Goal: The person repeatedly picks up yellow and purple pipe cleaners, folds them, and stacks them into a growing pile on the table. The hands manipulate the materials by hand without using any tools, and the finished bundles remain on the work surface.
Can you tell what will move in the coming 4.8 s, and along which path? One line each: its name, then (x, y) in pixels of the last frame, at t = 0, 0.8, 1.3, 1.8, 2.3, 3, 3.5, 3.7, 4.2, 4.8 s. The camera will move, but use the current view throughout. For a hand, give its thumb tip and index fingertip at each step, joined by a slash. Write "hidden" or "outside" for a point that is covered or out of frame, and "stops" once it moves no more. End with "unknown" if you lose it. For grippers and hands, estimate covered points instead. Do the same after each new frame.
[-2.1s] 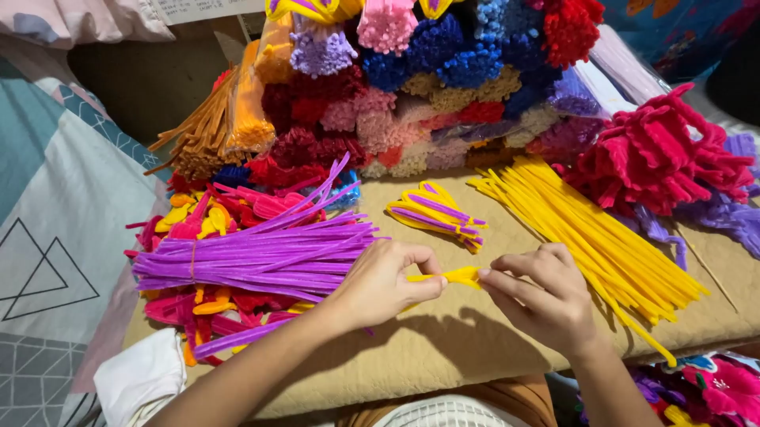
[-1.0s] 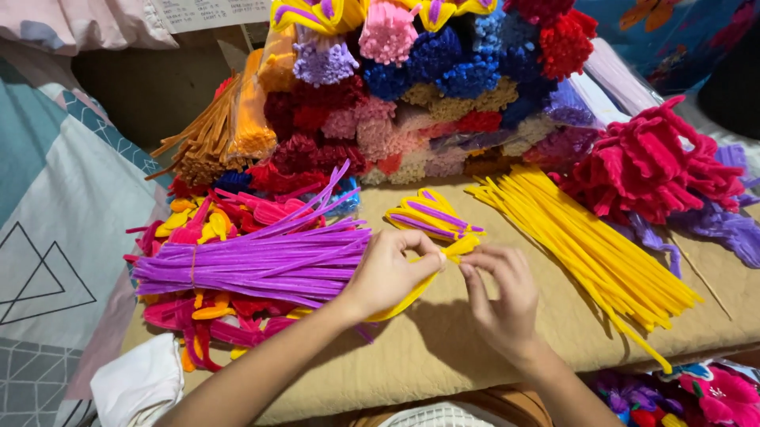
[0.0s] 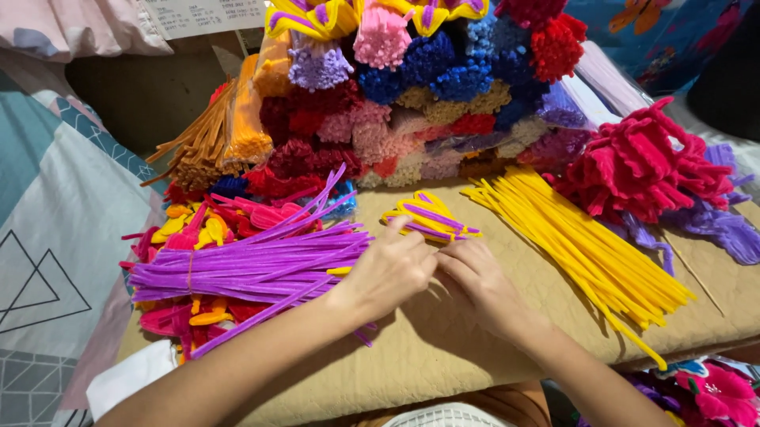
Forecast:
yellow and purple pipe cleaner petal: (344, 273) (422, 204) (415, 220) (412, 211) (409, 209) (412, 214) (409, 210) (408, 209) (413, 215) (396, 235)
left hand: (429, 266)/(427, 261) (352, 139)/(383, 125) (416, 198)/(444, 179) (420, 196)/(433, 168) (407, 182)/(425, 158) (405, 183)/(425, 160) (395, 179)/(414, 155) (389, 177)/(413, 155) (389, 180)/(409, 155) (411, 223)/(436, 197)
right hand: (438, 269)/(431, 259) (440, 245)/(435, 243) (436, 261)/(438, 255) (443, 261)/(448, 217) (443, 248)/(441, 241) (444, 255)/(448, 238) (444, 247)/(448, 238) (442, 246)/(446, 241) (456, 248)/(461, 239) (448, 266)/(475, 261)

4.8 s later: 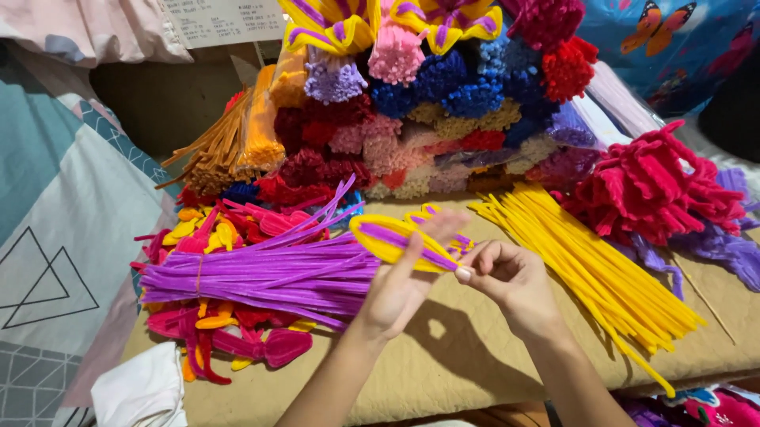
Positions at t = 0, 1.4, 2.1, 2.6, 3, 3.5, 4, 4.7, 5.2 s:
yellow and purple pipe cleaner petal: (404, 244) (390, 337) (389, 329) (401, 319) (404, 325) (401, 319) (397, 328) (427, 285) (411, 298)
left hand: (420, 234)/(445, 209) (434, 320)/(436, 319) (437, 305)/(431, 314) (439, 299)/(429, 305) (438, 305)/(426, 319) (432, 299)/(420, 307) (438, 291)/(436, 306) (440, 288)/(436, 297) (439, 286)/(437, 287)
right hand: (454, 277)/(482, 274) (443, 326)/(454, 308) (464, 299)/(461, 297) (464, 303)/(459, 295) (480, 311)/(475, 290) (485, 288)/(481, 279) (469, 294)/(475, 285) (457, 292)/(459, 283) (443, 277)/(440, 266)

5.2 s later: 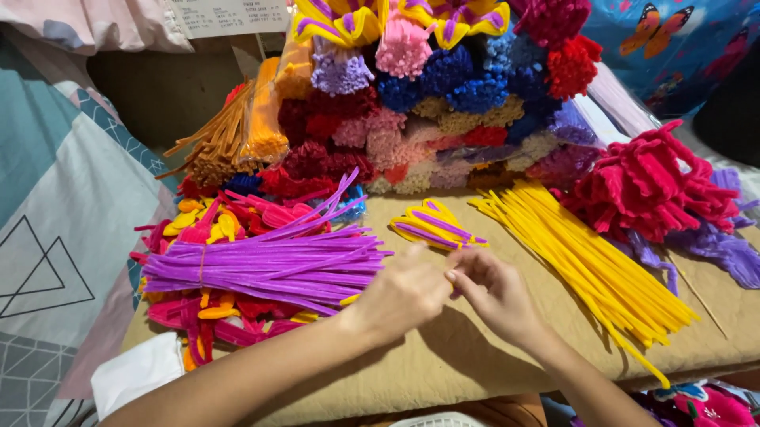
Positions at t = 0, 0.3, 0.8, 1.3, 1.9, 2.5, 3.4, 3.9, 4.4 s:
yellow and purple pipe cleaner petal: (415, 294) (405, 301) (389, 313) (459, 256) (418, 219) (443, 229) (427, 234) stops
left hand: (443, 282)/(441, 284) (437, 277)/(432, 272) (440, 283)/(436, 288) (425, 232)/(445, 224) (444, 232)/(445, 249) (409, 199)/(426, 213) (220, 201)/(230, 173) (221, 181)/(227, 169) (222, 183)/(231, 171)
right hand: (446, 275)/(443, 264) (449, 278)/(441, 269) (454, 284)/(448, 274) (464, 271)/(462, 270) (453, 261)/(452, 259) (478, 267)/(476, 268) (346, 252)/(337, 250) (357, 269)/(360, 266) (332, 284)/(331, 280)

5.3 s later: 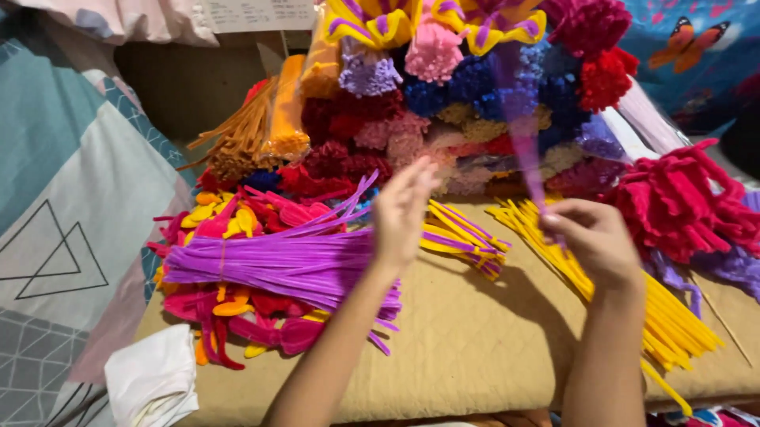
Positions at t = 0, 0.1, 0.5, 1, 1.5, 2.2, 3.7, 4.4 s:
purple pipe cleaner: (526, 148) (445, 165) (422, 187) (412, 188) (492, 181) (481, 282) (467, 271) (431, 214)
left hand: (427, 180)/(427, 160) (442, 169)/(449, 152) (379, 169)/(399, 174) (373, 168)/(381, 152) (392, 171)/(402, 156) (470, 212)/(478, 204) (440, 198)/(454, 197) (381, 179)/(391, 166)
right hand: (545, 220)/(543, 217) (516, 226)/(518, 217) (493, 225)/(494, 216) (494, 232)/(492, 222) (579, 194)/(569, 193) (471, 224)/(472, 212) (454, 227)/(460, 207) (441, 236)/(452, 213)

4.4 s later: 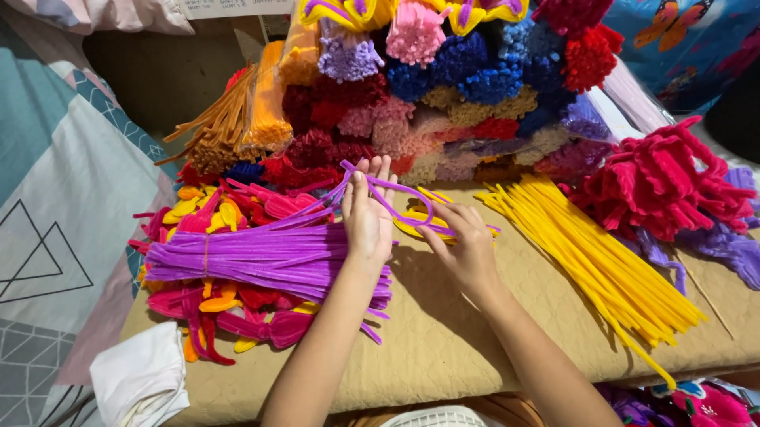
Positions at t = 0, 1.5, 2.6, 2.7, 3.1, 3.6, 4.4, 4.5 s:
purple pipe cleaner: (406, 208) (449, 299) stops
yellow pipe cleaner: hidden (596, 213) (470, 188) (489, 225) (478, 270) (473, 280) (429, 206) (429, 206)
left hand: (357, 174)/(366, 160) (428, 191)/(437, 184) (379, 171)/(389, 160) (410, 181)/(422, 180) (471, 219)/(470, 215) (480, 222)/(477, 217) (402, 188)/(407, 177) (403, 188)/(408, 178)
right hand: (420, 228)/(429, 204) (615, 239)/(615, 238) (554, 200)/(552, 204) (565, 200)/(562, 205) (479, 223)/(488, 216) (471, 231)/(483, 222) (460, 238)/(460, 230) (459, 239)/(458, 232)

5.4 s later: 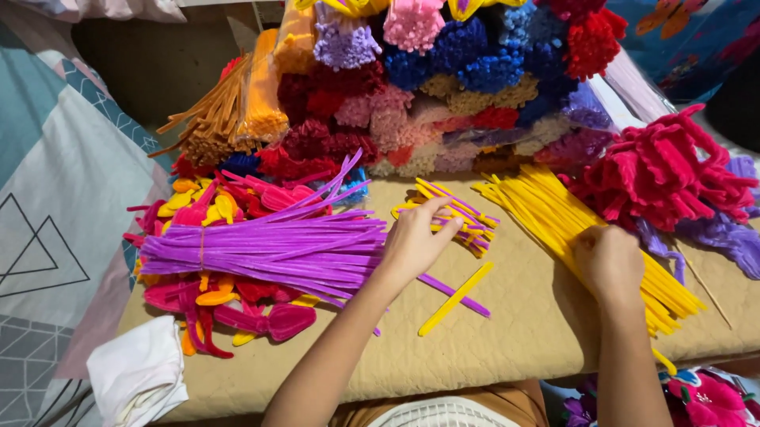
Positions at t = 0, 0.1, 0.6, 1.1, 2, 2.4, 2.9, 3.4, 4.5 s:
yellow pipe cleaner: hidden (571, 220) (464, 212) (460, 191) (376, 178) (392, 161) (478, 168) (490, 168) (467, 257)
yellow pipe cleaner: hidden hidden (458, 208) (392, 198) (396, 206) stops
left hand: (459, 219)/(454, 201) (460, 215)/(458, 202) (467, 205)/(465, 208) (406, 167)/(340, 137) (333, 143)/(341, 127) (335, 144)/(343, 129) (399, 169)/(405, 156) (402, 173)/(409, 165) (463, 203)/(464, 192)
right hand: (583, 245)/(575, 245) (582, 236)/(587, 234) (464, 234)/(464, 223) (462, 198)/(461, 194) (450, 235)/(447, 233) (490, 189)/(491, 183) (558, 168)/(556, 159) (582, 164)/(587, 154) (465, 202)/(488, 190)

